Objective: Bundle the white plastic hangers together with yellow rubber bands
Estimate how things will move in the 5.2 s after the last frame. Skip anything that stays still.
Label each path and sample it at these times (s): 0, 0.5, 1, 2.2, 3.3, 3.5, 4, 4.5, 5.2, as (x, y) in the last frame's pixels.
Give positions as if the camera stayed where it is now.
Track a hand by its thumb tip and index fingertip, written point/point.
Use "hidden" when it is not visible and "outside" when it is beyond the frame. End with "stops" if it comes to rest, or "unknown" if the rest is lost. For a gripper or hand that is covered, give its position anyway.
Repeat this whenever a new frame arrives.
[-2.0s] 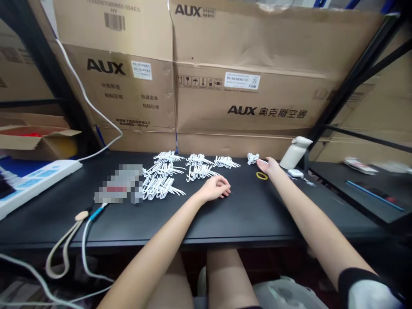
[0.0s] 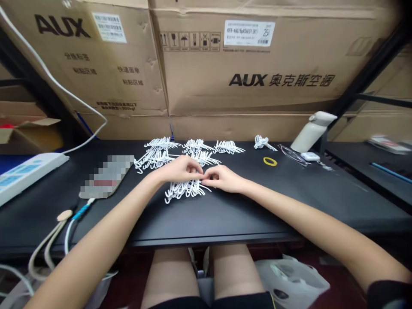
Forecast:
untied bunch of white plastic hangers: hidden (209, 182) (208, 163) (194, 164) (202, 163) (202, 163) (204, 161) (204, 166) (205, 165)
left hand: (204, 178)/(201, 180) (204, 177)/(202, 177) (207, 166)/(202, 160) (204, 158)/(199, 160) (208, 163)/(207, 159) (207, 162)/(207, 159) (208, 162)/(204, 160) (209, 166)/(208, 164) (210, 172)/(208, 167)
right hand: (202, 184)/(204, 186) (214, 184)/(216, 186) (217, 166)/(221, 168) (209, 183)/(206, 180) (220, 165)/(221, 166) (223, 156)/(225, 156) (216, 166)/(218, 166) (213, 171)/(214, 172) (212, 173)/(212, 174)

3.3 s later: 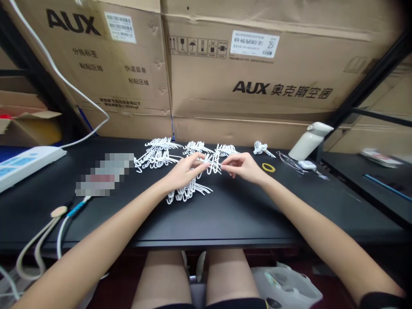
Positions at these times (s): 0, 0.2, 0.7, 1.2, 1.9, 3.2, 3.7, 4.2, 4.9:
left hand: (210, 165)/(209, 161) (209, 165)/(208, 162) (210, 165)/(206, 162) (211, 169)/(209, 167) (211, 174)/(209, 170) (209, 161)/(209, 167) (209, 161)/(208, 167) (210, 164)/(209, 168) (210, 162)/(208, 163)
right hand: (221, 169)/(222, 169) (225, 160)/(226, 160) (218, 169)/(219, 170) (214, 174)/(215, 175) (214, 176)/(213, 176) (208, 188)/(208, 190) (230, 187)/(232, 188) (236, 160)/(238, 161) (219, 168)/(222, 170)

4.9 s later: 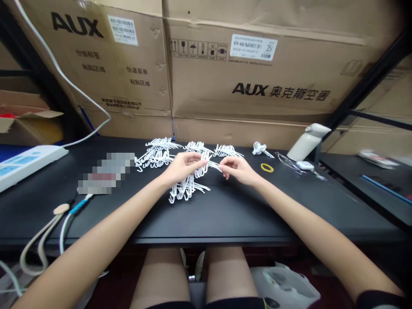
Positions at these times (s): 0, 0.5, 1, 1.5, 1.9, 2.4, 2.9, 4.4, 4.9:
untied bunch of white plastic hangers: (203, 165) (203, 165) (203, 166) (196, 161) (197, 161) (197, 166) (199, 163) (205, 171) (205, 171)
left hand: (209, 161)/(207, 163) (208, 163)/(205, 162) (210, 165)/(208, 164) (204, 155)/(202, 159) (203, 157)/(203, 162) (205, 160)/(204, 167) (204, 159)/(203, 166) (211, 170)/(212, 171) (211, 171)/(213, 170)
right hand: (218, 168)/(221, 170) (218, 169)/(219, 170) (215, 171)/(214, 173) (219, 167)/(218, 167) (205, 187)/(200, 189) (209, 188)/(209, 189) (234, 181)/(230, 179) (211, 174)/(209, 172) (212, 172)/(211, 166)

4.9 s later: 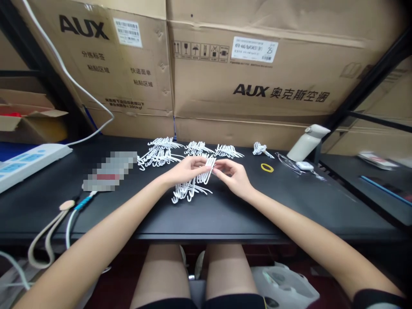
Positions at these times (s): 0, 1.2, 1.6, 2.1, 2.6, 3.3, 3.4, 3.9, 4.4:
untied bunch of white plastic hangers: (207, 170) (207, 170) (207, 171) (206, 171) (206, 169) (204, 168) (204, 168) (200, 163) (198, 161)
left hand: (213, 170)/(214, 169) (213, 171)/(213, 171) (214, 171)/(214, 170) (216, 170)/(214, 174) (215, 166)/(216, 169) (212, 163)/(215, 168) (212, 163)/(213, 170) (207, 153)/(207, 160) (207, 152)/(204, 161)
right hand: (214, 171)/(213, 165) (212, 178)/(211, 174) (210, 180)/(211, 176) (208, 182)/(210, 176) (210, 178)/(213, 161) (209, 180)/(208, 168) (209, 180)/(207, 167) (223, 169)/(226, 166) (207, 189)/(208, 191)

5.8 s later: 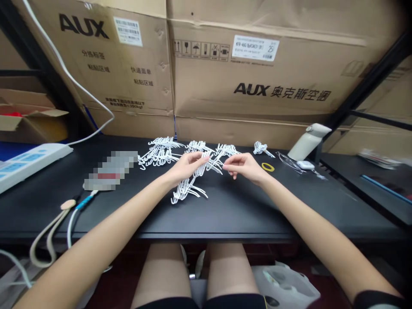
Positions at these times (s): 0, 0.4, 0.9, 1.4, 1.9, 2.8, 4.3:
left hand: (211, 159)/(210, 164) (213, 160)/(213, 164) (212, 158)/(212, 164) (212, 158)/(212, 163) (212, 156)/(211, 162) (213, 162)/(214, 166) (216, 163)/(214, 173)
right hand: (223, 169)/(224, 169) (221, 168)/(220, 170) (219, 166)/(219, 168) (219, 166)/(218, 168) (219, 164)/(220, 167) (215, 171)/(214, 171) (210, 177)/(212, 180)

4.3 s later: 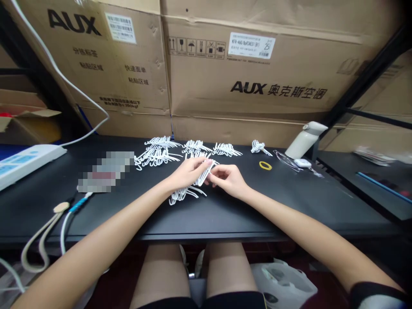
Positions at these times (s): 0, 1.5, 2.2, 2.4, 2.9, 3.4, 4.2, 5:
untied bunch of white plastic hangers: (205, 172) (192, 164) (194, 163) (195, 163) (198, 164) (199, 164) (203, 167) (205, 169)
left hand: (213, 162)/(211, 173) (198, 147)/(198, 155) (198, 147)/(200, 157) (196, 147)/(200, 156) (201, 151)/(203, 159) (201, 153)/(203, 160) (206, 155)/(208, 162) (210, 157)/(210, 161)
right hand: (207, 177)/(209, 180) (207, 187)/(208, 189) (222, 179)/(223, 181) (223, 170)/(224, 172) (220, 164)/(221, 167) (220, 164)/(219, 167) (212, 173)/(213, 176) (207, 176)/(206, 182)

